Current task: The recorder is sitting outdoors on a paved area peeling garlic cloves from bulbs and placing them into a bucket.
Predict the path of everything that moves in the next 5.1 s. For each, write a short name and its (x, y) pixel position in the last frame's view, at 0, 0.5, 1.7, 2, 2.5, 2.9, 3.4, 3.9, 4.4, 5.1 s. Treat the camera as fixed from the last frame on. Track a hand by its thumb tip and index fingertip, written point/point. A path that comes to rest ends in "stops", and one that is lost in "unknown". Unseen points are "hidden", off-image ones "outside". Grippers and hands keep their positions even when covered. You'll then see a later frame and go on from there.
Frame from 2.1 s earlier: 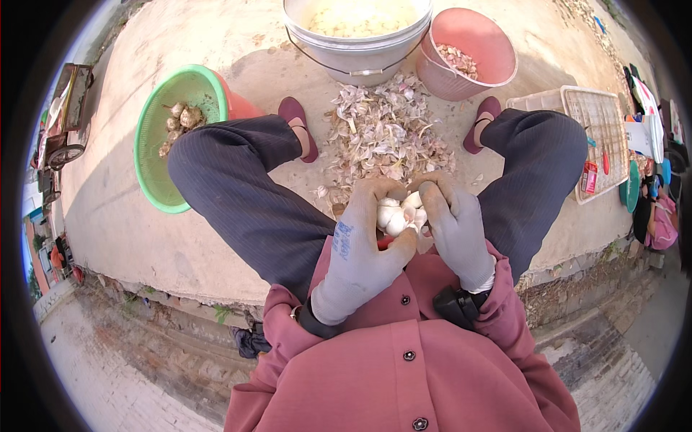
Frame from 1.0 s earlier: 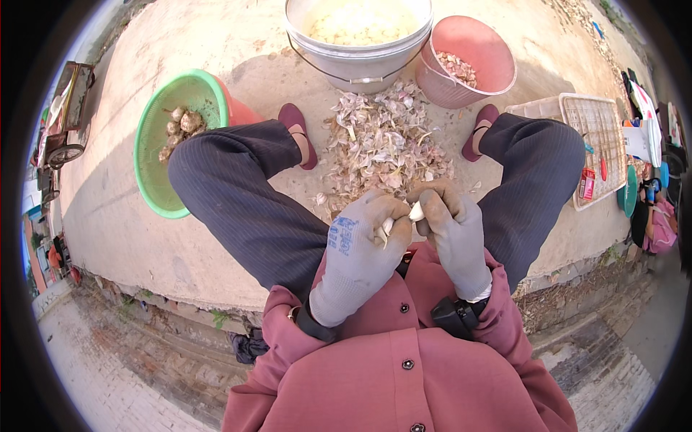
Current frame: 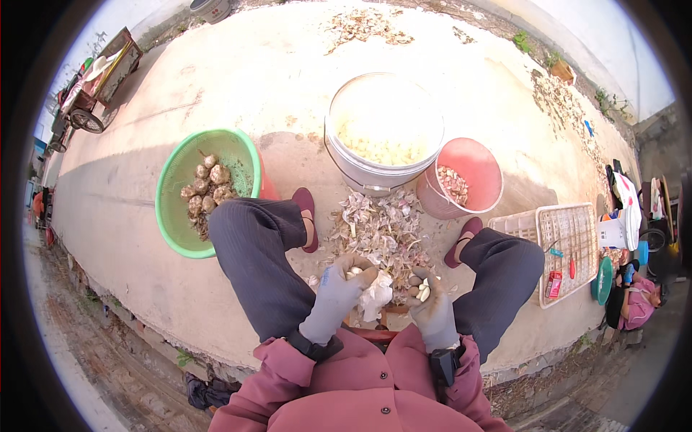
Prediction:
white garlic bulb: (356, 274) (365, 273) (376, 289) (392, 299) (383, 295) (400, 295) (424, 303) (391, 289) (392, 277) hidden
left hand: (372, 271)/(370, 269) (381, 277)/(374, 262) (381, 306)/(378, 275) (401, 316)/(401, 281) (401, 306)/(394, 284) (395, 292)/(405, 270) (393, 299)/(415, 277) (398, 296)/(389, 278) (391, 276)/(388, 271) (386, 287)/(384, 261)
right hand: (432, 273)/(416, 269) (470, 126)/(460, 119) (379, 296)/(385, 293) (404, 293)/(404, 301) (412, 293)/(411, 277) (417, 287)/(403, 268) (437, 290)/(416, 273) (409, 285)/(404, 279) (396, 277)/(392, 268) (400, 282)/(388, 260)

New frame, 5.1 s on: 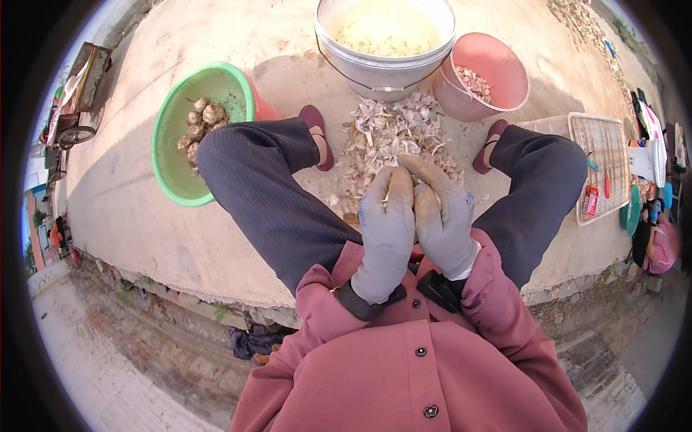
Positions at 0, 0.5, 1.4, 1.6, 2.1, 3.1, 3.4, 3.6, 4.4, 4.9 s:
white garlic bulb: hidden hidden (359, 195) (380, 197) (396, 208) (427, 206) (429, 198) (426, 201) (409, 190) (449, 198)
left hand: (409, 193)/(404, 161) (399, 211)/(387, 167) (331, 180)/(377, 188) (359, 169)/(397, 171) (400, 187)/(410, 191) (414, 180)/(423, 176) (422, 203)/(415, 188) (418, 203)/(415, 191) (403, 182)/(401, 185) (442, 196)/(436, 169)
right hand: (425, 184)/(407, 158) (407, 189)/(392, 157) (432, 188)/(428, 166) (434, 180)/(432, 156) (413, 210)/(409, 181) (421, 209)/(414, 195) (432, 194)/(428, 190) (431, 195)/(430, 192) (417, 200)/(410, 189) (430, 239)/(451, 192)

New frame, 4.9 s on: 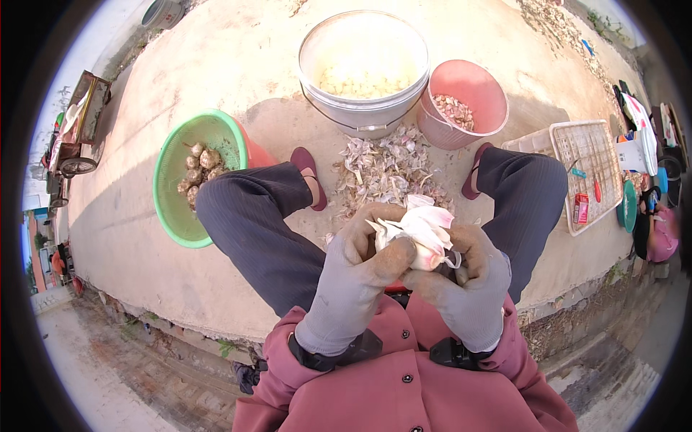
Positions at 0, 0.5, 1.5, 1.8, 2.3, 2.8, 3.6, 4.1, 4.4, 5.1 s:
white garlic bulb: (416, 239) hidden hidden hidden hidden (404, 190) (383, 235) (394, 235) (393, 235) (397, 241)
left hand: (404, 240)/(405, 213) outside outside outside (446, 412)/(502, 346) (401, 184)/(401, 190) (378, 216)/(391, 219) (381, 214)/(392, 222) (377, 213)/(388, 225) (385, 217)/(394, 236)
right hand: (402, 277)/(420, 232) (478, 379)/(496, 353) (478, 385)/(517, 354) (492, 307)/(529, 272) (484, 263)/(500, 209) (423, 215)/(423, 185) (407, 249)/(398, 239) (403, 258)/(395, 249) (402, 261)/(395, 253) (406, 265)/(402, 261)

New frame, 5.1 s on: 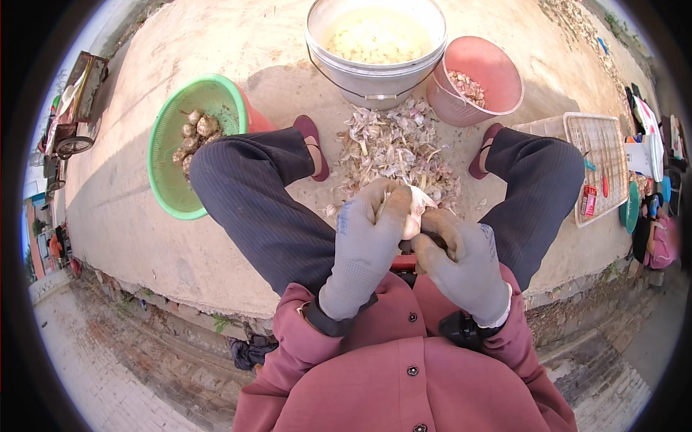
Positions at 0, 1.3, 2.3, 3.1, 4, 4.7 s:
white garlic bulb: (412, 214) (358, 218) hidden hidden hidden hidden
plump garlic clove: hidden (448, 198) (418, 213) (398, 193) (428, 212) (412, 231)
left hand: (402, 187)/(410, 208) (396, 214)/(390, 169) (418, 224)/(420, 190) (394, 190)/(406, 186) (418, 226)/(425, 190) (388, 236)/(404, 187)
right hand: (421, 241)/(416, 236) (464, 203)/(440, 205) (434, 210)/(426, 195) (412, 238)/(409, 226) (443, 196)/(422, 194) (423, 205)/(406, 220)

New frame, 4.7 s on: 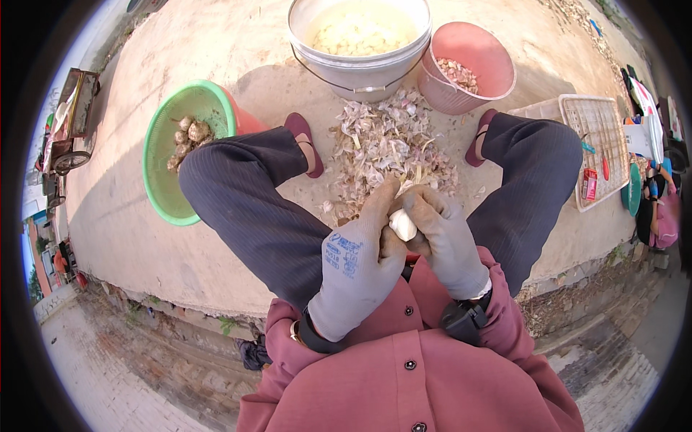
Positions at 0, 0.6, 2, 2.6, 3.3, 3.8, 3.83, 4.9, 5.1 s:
plump garlic clove: (402, 225) (445, 231) hidden hidden hidden hidden hidden hidden hidden
pinkish garlic clove: hidden hidden hidden (406, 202) (420, 213) (413, 214) (414, 215) (424, 227) (434, 237)
left hand: (379, 231)/(391, 179) (364, 205)/(365, 161) (396, 188)/(409, 163) (418, 216)/(416, 187) (410, 222)/(418, 176) (401, 212)/(408, 193) (402, 212)/(409, 192) (412, 229)/(419, 194) (409, 237)/(421, 196)
right hand: (412, 197)/(397, 214) (436, 215)/(420, 206) (405, 220)/(400, 212) (427, 212)/(420, 211) (432, 218)/(424, 210) (431, 226)/(425, 221) (431, 225)/(426, 219) (444, 201)/(414, 218) (445, 206)/(414, 222)

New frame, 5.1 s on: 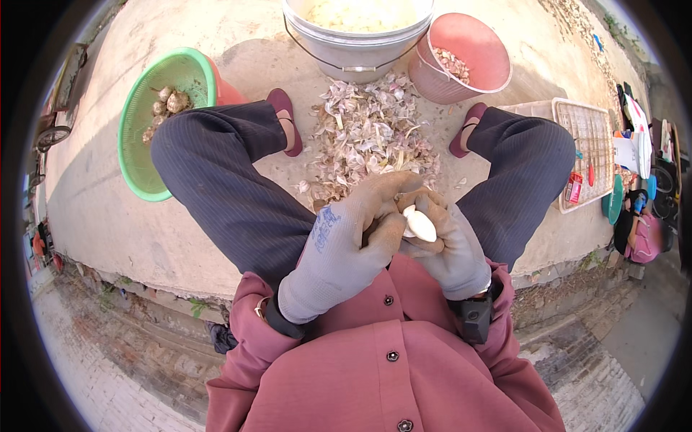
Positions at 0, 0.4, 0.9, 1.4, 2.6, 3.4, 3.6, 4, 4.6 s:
pinkish garlic clove: (419, 225) (405, 203) (435, 192) (457, 185) hidden hidden hidden hidden hidden
dirty brown garlic bulb: hidden hidden hidden hidden hidden (333, 128) (353, 150) (361, 177) (387, 212)
left hand: (393, 223)/(408, 180) (384, 205)/(399, 174) (333, 157)/(346, 133) (319, 142)/(336, 132) (208, 129)/(207, 119) (319, 97)/(317, 58) (365, 176)/(336, 115) (371, 216)/(371, 166) (408, 246)/(402, 184)
right hand: (432, 193)/(397, 208) (414, 188)/(386, 194) (470, 172)/(441, 169) (462, 154)/(441, 148) (424, 124)/(410, 127) (334, 138)/(336, 94) (366, 149)/(355, 128) (380, 177)/(379, 152) (394, 190)/(384, 188)

